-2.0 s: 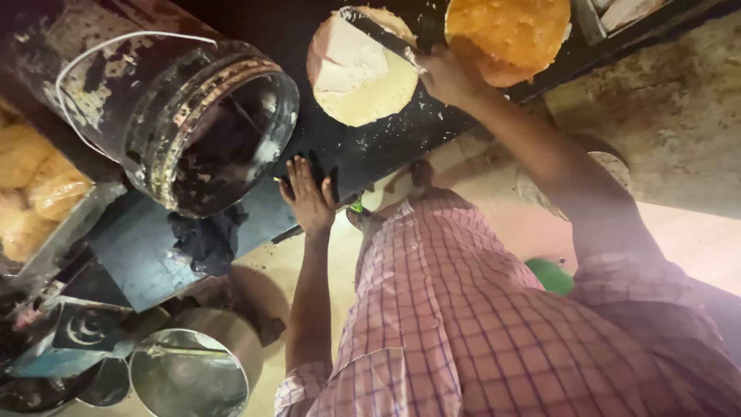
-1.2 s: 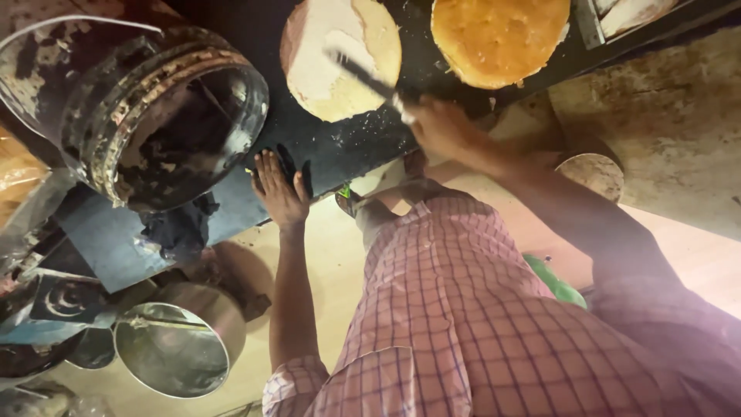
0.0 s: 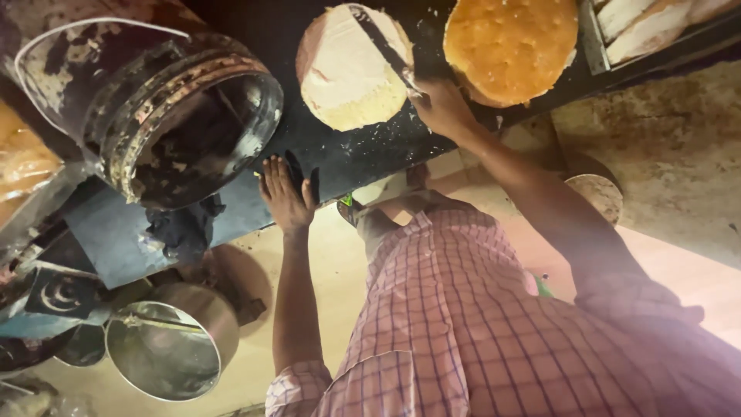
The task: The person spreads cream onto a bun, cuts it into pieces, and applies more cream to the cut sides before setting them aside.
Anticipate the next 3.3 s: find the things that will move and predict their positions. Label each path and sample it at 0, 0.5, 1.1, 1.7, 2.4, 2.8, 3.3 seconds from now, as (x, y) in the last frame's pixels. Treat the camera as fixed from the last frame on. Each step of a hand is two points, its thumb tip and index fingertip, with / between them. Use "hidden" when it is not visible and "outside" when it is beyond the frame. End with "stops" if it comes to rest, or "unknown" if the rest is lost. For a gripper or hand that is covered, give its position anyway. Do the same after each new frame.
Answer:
long knife with orange handle: (398, 66) (387, 121) (388, 110) (395, 99) (214, 120) (288, 166) (390, 118)
left hand: (306, 178)/(279, 158) (307, 180)/(280, 161) (304, 180)/(278, 160) (295, 180)/(269, 162) (184, 222)/(124, 229) (194, 233)/(149, 233) (307, 160)/(279, 136)
right hand: (409, 92)/(405, 73) (428, 138)/(420, 130) (422, 128)/(407, 117) (419, 131)/(409, 109) (202, 134)/(213, 124) (318, 188)/(322, 192) (420, 159)/(409, 132)

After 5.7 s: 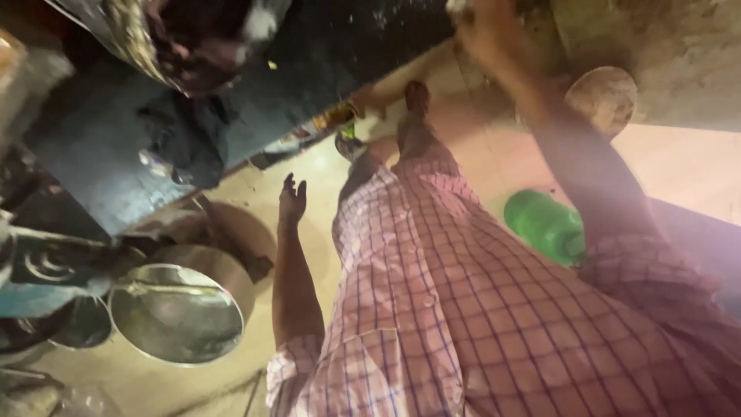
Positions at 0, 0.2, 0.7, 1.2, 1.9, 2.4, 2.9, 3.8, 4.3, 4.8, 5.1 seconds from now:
long knife with orange handle: (456, 5) (409, 4) outside outside (393, 22) outside outside outside outside outside outside
left hand: (305, 178)/(290, 168) (302, 167)/(287, 158) (306, 155)/(292, 147) (331, 156)/(315, 147) (304, 148)/(291, 138) (304, 164)/(289, 153) (335, 96)/(336, 88) outside outside outside outside
right hand: (458, 7)/outside (419, 43)/(422, 25) outside outside (401, 60)/(399, 50) outside outside outside outside outside outside

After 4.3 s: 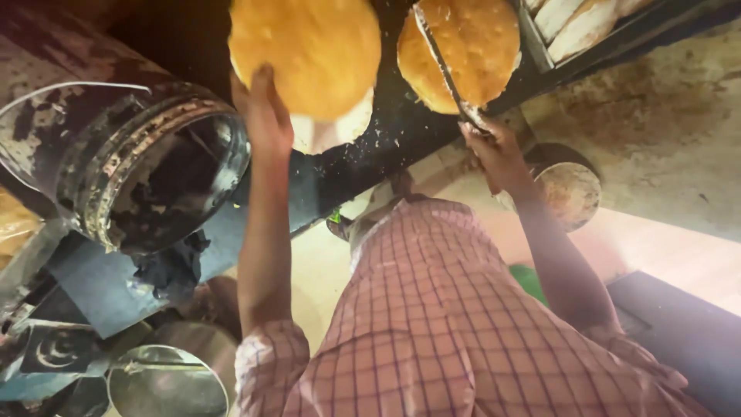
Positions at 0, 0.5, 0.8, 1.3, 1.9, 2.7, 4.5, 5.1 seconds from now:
long knife with orange handle: (454, 90) (445, 106) (443, 105) (434, 106) (434, 112) (451, 111) (524, 148) (411, 126)
pale bottom half of round bun: (324, 132) (324, 132) (324, 132) (324, 132) (320, 123) (316, 115) (218, 44) (218, 44)
golden top half of round bun: (306, 49) (309, 95) (311, 97) (318, 88) (322, 95) (317, 93) (216, 36) (216, 36)
pale bottom half of round bun: hidden hidden hidden hidden hidden hidden outside (316, 118)
golden top half of round bun: hidden hidden hidden hidden hidden hidden outside (315, 115)
left hand: (266, 71)/(247, 50) (274, 111)/(262, 97) (280, 117)/(270, 106) (314, 158)/(298, 146) (333, 101)/(307, 74) (317, 130)/(323, 122) outside (326, 170)/(323, 163)
right hand: (465, 132)/(461, 117) (454, 140)/(452, 143) (452, 145)/(450, 144) (450, 151)/(444, 141) (451, 156)/(445, 134) (466, 156)/(461, 142) (518, 190)/(513, 193) (435, 182)/(430, 178)

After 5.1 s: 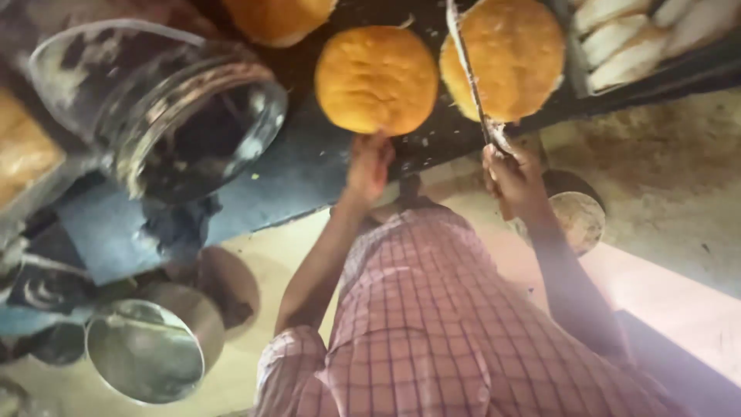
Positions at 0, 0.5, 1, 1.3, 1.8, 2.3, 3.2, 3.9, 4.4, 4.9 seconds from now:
long knife with orange handle: (478, 104) (253, 135) (261, 160) (237, 149) (341, 163) (509, 131) (463, 95) (465, 93) (454, 103) (441, 121)
pale bottom half of round bun: (376, 83) (360, 65) (360, 65) (360, 65) (360, 65) (402, 61) (398, 83) stops
golden top half of round bun: (376, 80) (359, 63) (359, 63) (359, 63) (359, 63) (402, 59) (399, 81) stops
left hand: (374, 136)/(370, 130) (144, 178)/(94, 170) (136, 159)/(97, 139) (135, 160)/(98, 137) (209, 172)/(167, 155) (369, 69)/(351, 67) (436, 84)/(433, 52) (435, 80)/(433, 49) stops
right hand: (487, 163)/(482, 159) (296, 161)/(281, 144) (295, 194)/(287, 172) (253, 159)/(255, 171) (365, 204)/(365, 186) (484, 182)/(499, 165) (466, 134)/(470, 116) (467, 132)/(472, 112) (459, 143)/(454, 135) (440, 153)/(443, 137)

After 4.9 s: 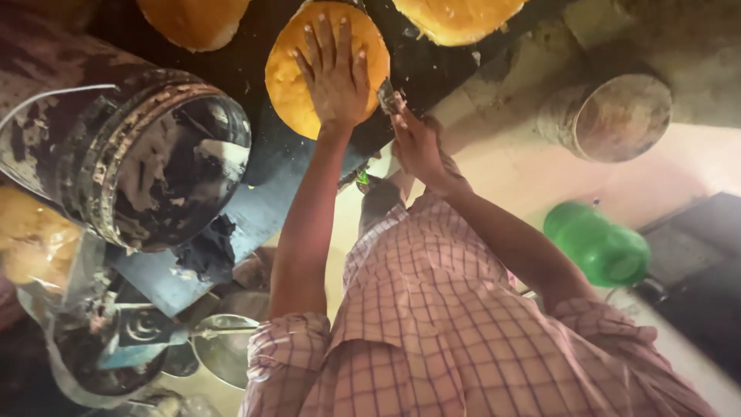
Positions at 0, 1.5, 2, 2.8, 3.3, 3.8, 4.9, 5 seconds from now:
long knife with orange handle: (388, 93) (405, 68) (423, 69) (405, 122) (390, 129) (376, 141) (431, 99) (420, 107)
pale bottom half of round bun: (328, 73) (337, 68) (343, 64) (347, 74) (360, 64) (363, 71) (358, 59) (357, 63)
golden top half of round bun: (328, 71) (336, 65) (343, 61) (348, 73) (360, 64) (363, 71) (358, 58) (357, 62)
left hand: (360, 54)/(341, 20) (336, 121)/(298, 111) (375, 77)/(360, 47) (376, 78)/(363, 51) (379, 65)/(369, 40) (332, 65)/(302, 46) (382, 94)/(366, 65) (382, 93)/(365, 64)
right hand: (399, 127)/(398, 107) (393, 33)/outside (455, 93)/(443, 68) (423, 153)/(421, 129) (400, 165)/(403, 144) (408, 86)/(424, 59) (475, 126)/(462, 101) (454, 131)/(445, 104)

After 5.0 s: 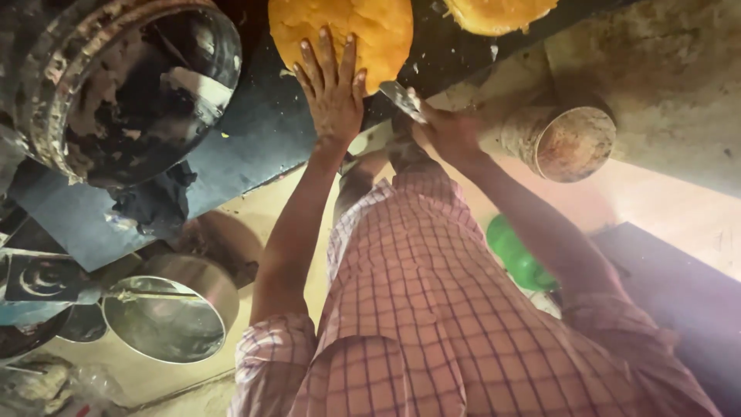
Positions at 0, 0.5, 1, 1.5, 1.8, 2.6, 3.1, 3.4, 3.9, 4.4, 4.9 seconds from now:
long knife with orange handle: (395, 95) (374, 110) (359, 117) (348, 121) (333, 126) (450, 103) (469, 73) (478, 62) (509, 52) (492, 78) (275, 106)
pale bottom half of round bun: (340, 34) (339, 26) (339, 18) (339, 10) (334, 7) (345, 18) stops
golden top half of round bun: (340, 31) (337, 24) (336, 17) (335, 9) (330, 6) (345, 11) (344, 9) (342, 11) outside outside hidden
left hand: (360, 70)/(349, 35) (361, 63)/(345, 24) (360, 61)/(340, 20) (359, 53)/(334, 11) (355, 53)/(332, 5) (325, 6)/outside (313, 1)/outside outside outside outside (86, 165)/outside
right hand: (423, 126)/(420, 97) (387, 143)/(387, 117) (370, 138)/(370, 118) (355, 141)/(356, 120) (356, 152)/(354, 133) (464, 155)/(471, 131) (489, 128)/(491, 104) (495, 121)/(498, 96) (518, 113)/(518, 102) (504, 135)/(503, 119) (315, 135)/(301, 97)

